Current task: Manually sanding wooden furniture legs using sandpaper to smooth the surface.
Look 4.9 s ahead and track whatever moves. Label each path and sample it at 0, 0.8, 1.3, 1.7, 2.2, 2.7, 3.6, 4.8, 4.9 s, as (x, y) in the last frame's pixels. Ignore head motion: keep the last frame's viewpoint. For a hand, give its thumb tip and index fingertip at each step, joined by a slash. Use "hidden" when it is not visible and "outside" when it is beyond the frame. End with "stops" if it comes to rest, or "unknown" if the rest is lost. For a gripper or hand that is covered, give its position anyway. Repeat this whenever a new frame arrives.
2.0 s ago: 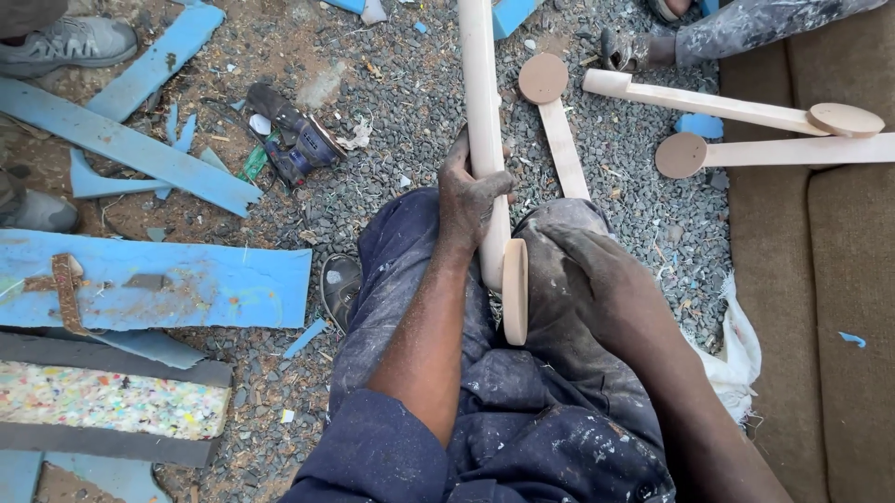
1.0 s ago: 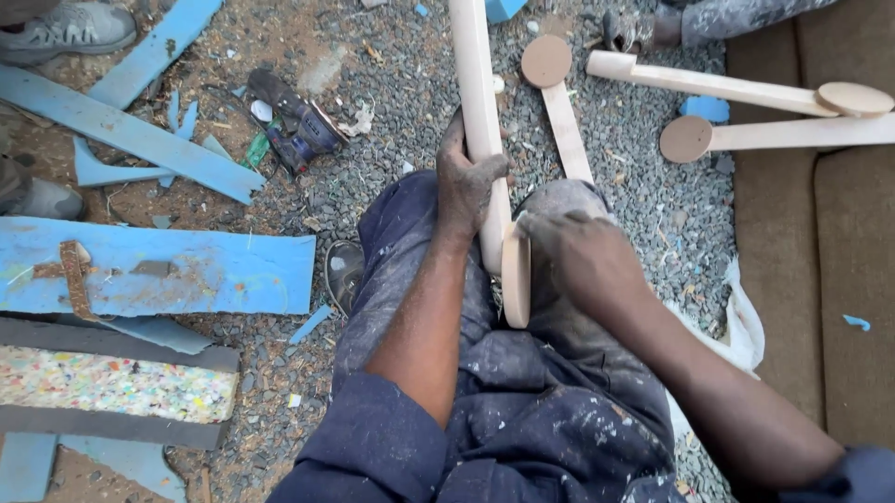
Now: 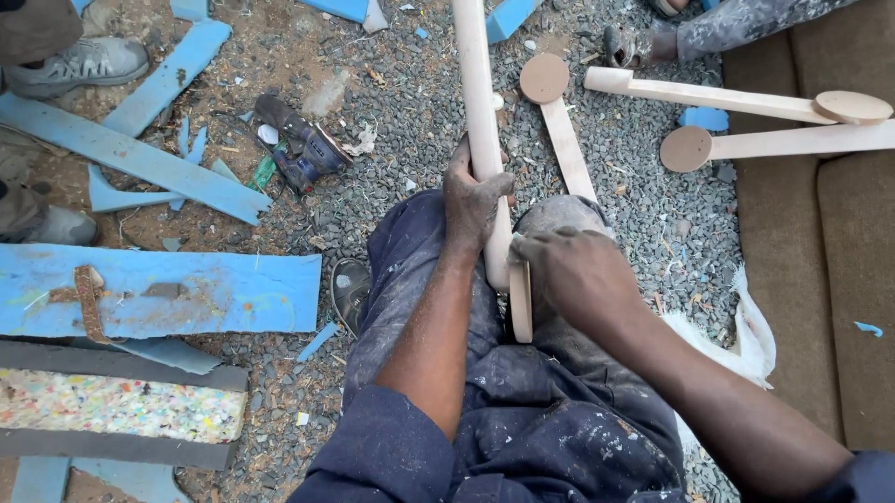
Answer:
wooden furniture leg with round disc: (487, 151) (477, 148) (474, 147) (478, 141) (482, 145) (502, 147) (494, 138) (465, 150) (466, 145)
folded sheet of sandpaper: (517, 249) (513, 256) (530, 301) (544, 288) (569, 267) (580, 269) (540, 235) (534, 268) (533, 267)
left hand: (506, 181)/(484, 136) (497, 180)/(481, 140) (504, 174)/(485, 147) (513, 168)/(483, 145) (514, 170)/(480, 145) (528, 181)/(500, 155) (527, 176)/(495, 148) (493, 174)/(471, 143) (498, 176)/(459, 138)
right hand: (539, 248)/(519, 239) (528, 272)/(522, 265) (557, 321)/(528, 304) (548, 311)/(541, 249) (553, 279)/(575, 244) (560, 266)/(589, 233) (528, 225)/(551, 204) (565, 298)/(523, 258) (574, 304)/(540, 267)

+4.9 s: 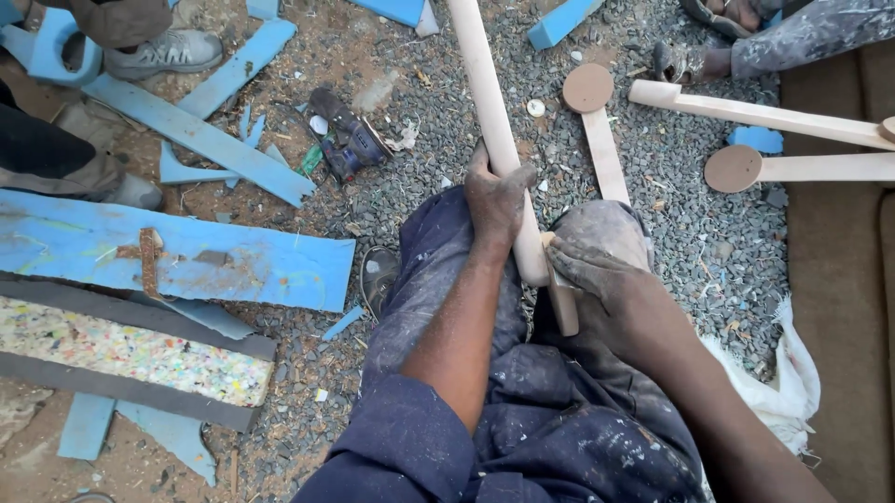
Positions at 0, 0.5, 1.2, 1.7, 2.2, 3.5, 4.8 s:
wooden furniture leg with round disc: (501, 144) (512, 148) (512, 148) (515, 150) (517, 148) (522, 145) (517, 153)
folded sheet of sandpaper: (555, 263) (566, 247) (558, 248) (558, 230) (561, 228) (564, 238) (555, 243)
left hand: (529, 175)/(495, 138) (537, 171)/(509, 141) (540, 172)/(522, 147) (542, 171)/(527, 149) (544, 171)/(530, 149) (550, 175)/(524, 156) (540, 178)/(516, 129)
right hand: (593, 302)/(562, 264) (572, 263)/(569, 248) (589, 268)/(554, 247) (582, 230)/(553, 228) (581, 235)/(585, 240) (602, 246)/(566, 239) (585, 247)/(563, 245)

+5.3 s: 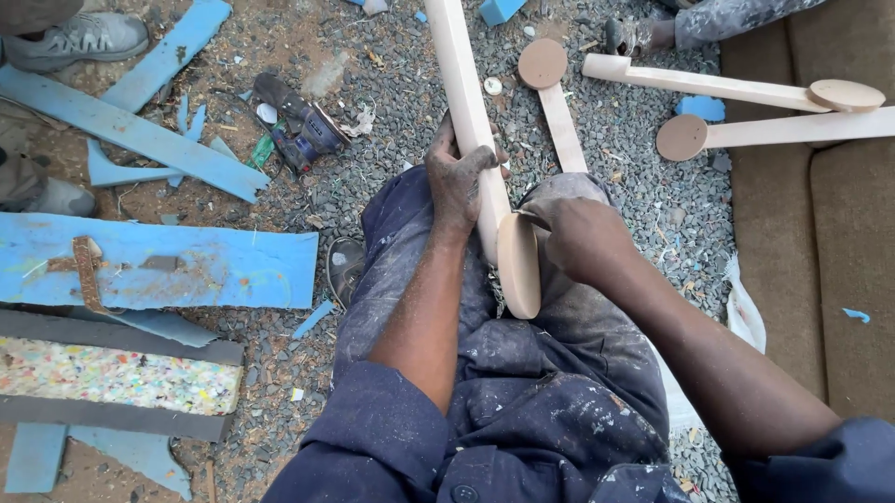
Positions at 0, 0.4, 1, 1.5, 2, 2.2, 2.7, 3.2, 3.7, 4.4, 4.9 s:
wooden furniture leg with round disc: (473, 129) (469, 121) (450, 122) (479, 142) (499, 188) (503, 192) (479, 177) (467, 169) (453, 175) stops
folded sheet of sandpaper: (531, 219) (547, 221) (587, 219) (627, 249) (643, 258) (618, 256) (579, 234) (546, 224) (543, 233) (549, 228) (540, 219)
left hand: (491, 157)/(474, 109) (487, 153)/(483, 118) (475, 139)/(459, 125) (512, 159)/(489, 159) (521, 186)/(501, 182) (528, 187)/(502, 183) (536, 194)/(505, 175) (528, 187)/(498, 168) (519, 200)/(506, 189) (502, 190)/(504, 191) (507, 206)/(499, 192)
right hand: (553, 230)/(556, 240) (562, 239)/(549, 228) (597, 232)/(566, 209) (644, 237)/(647, 229) (667, 205)/(631, 209) (622, 192)/(611, 186) (566, 215)/(570, 190) (531, 219)/(565, 182) (518, 232)/(550, 188) (530, 210)/(553, 173) (523, 210)/(542, 171)

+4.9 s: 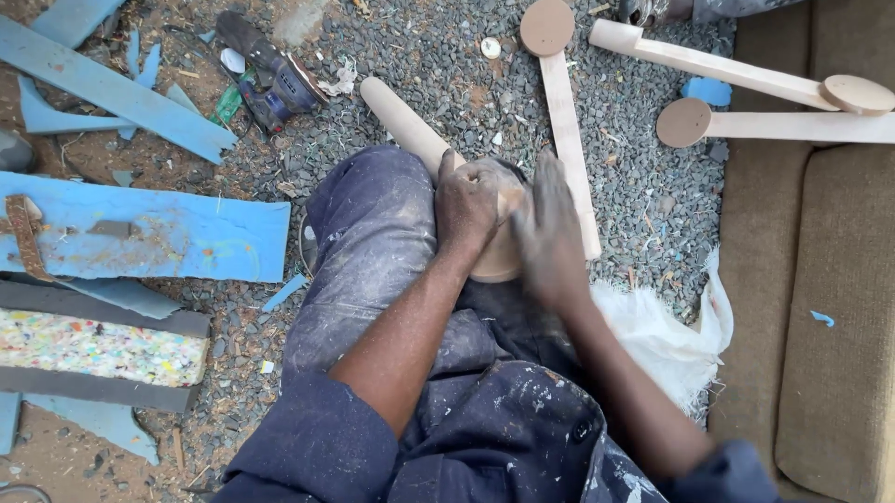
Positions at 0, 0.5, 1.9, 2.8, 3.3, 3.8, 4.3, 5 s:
wooden furniture leg with round disc: (439, 154) (444, 160) (449, 154) (457, 165) (457, 171) (452, 187) (434, 173) (424, 173)
folded sheet of sandpaper: (531, 217) (578, 188) (541, 247) (539, 239) (553, 175) (515, 183) (508, 191) (505, 190)
left hand: (497, 195)/(490, 178) (509, 187)/(502, 177) (517, 180)/(504, 173) (521, 203)/(474, 158) (518, 186)/(439, 174) (493, 200)/(463, 196) (467, 186)/(452, 195) (454, 185)/(436, 193)
right hand: (514, 207)/(539, 162) (581, 202)/(562, 168) (499, 258)/(558, 206) (504, 245)/(573, 194) (511, 176)/(557, 131) (533, 171)/(491, 174) (523, 221)/(490, 179) (514, 213)/(488, 188)

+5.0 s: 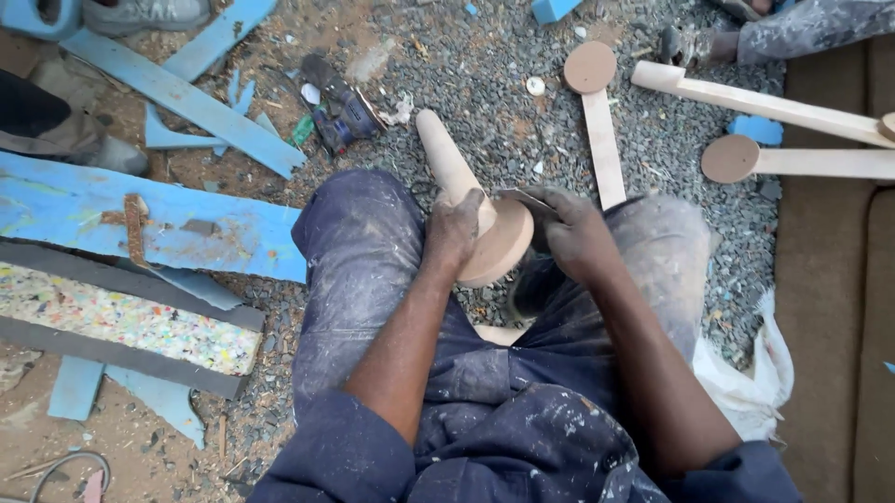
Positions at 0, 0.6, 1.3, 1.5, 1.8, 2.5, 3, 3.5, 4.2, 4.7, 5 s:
wooden furniture leg with round disc: (460, 184) (460, 177) (498, 167) (497, 165) (495, 167) (494, 157) (514, 152) (540, 151) (525, 214) (540, 214) (542, 220)
folded sheet of sandpaper: (531, 201) (544, 192) (601, 184) (611, 206) (583, 223) (548, 258) (571, 251) (679, 161) (617, 108) (607, 102) (584, 112)
left hand: (486, 195)/(471, 204) (492, 181)/(476, 189) (527, 172)/(531, 188) (536, 171)/(536, 190) (545, 172)/(545, 193) (540, 165)/(543, 189) (545, 181)/(503, 172) (572, 215)/(533, 126) (543, 155)/(519, 140) (555, 161)/(552, 154) (558, 165)/(545, 161)
right hand: (539, 223)/(516, 199) (554, 204)/(545, 185) (611, 207)/(612, 162) (614, 188)/(614, 172) (525, 217)/(599, 188) (528, 230)/(566, 205) (574, 225)/(593, 208) (616, 202)/(636, 165) (600, 125)/(609, 70) (631, 144)/(593, 83) (633, 148)/(576, 102)

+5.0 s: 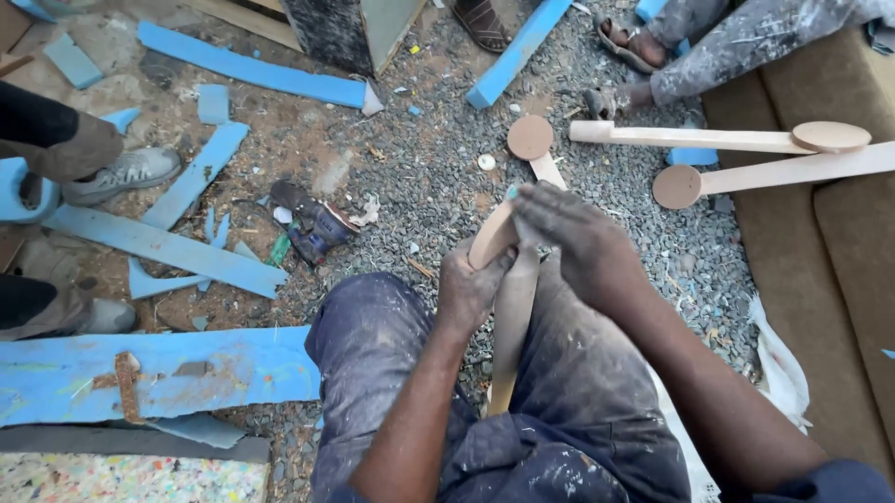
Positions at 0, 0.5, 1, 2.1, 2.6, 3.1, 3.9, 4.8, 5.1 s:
wooden furniture leg with round disc: (516, 300) (520, 305) (517, 304) (500, 325) (499, 316) (490, 313) (488, 323) (485, 329) (485, 310)
folded sheet of sandpaper: (523, 210) (528, 198) (532, 195) (576, 164) (534, 220) (486, 237) (471, 206) (483, 255) (555, 274)
left hand: (516, 251)/(503, 247) (523, 260)/(512, 250) (521, 261)/(513, 236) (515, 254)/(506, 214) (503, 209)/(473, 197) (452, 194)/(474, 220) (456, 197)/(477, 218) (472, 192)/(484, 204) (475, 212)/(486, 201)
right hand: (572, 229)/(513, 205) (575, 206)/(522, 199) (571, 207)/(521, 193) (593, 195)/(566, 151) (527, 242)/(525, 186) (464, 252)/(484, 183) (450, 216)/(483, 172) (455, 280)/(508, 198) (529, 280)/(560, 228)

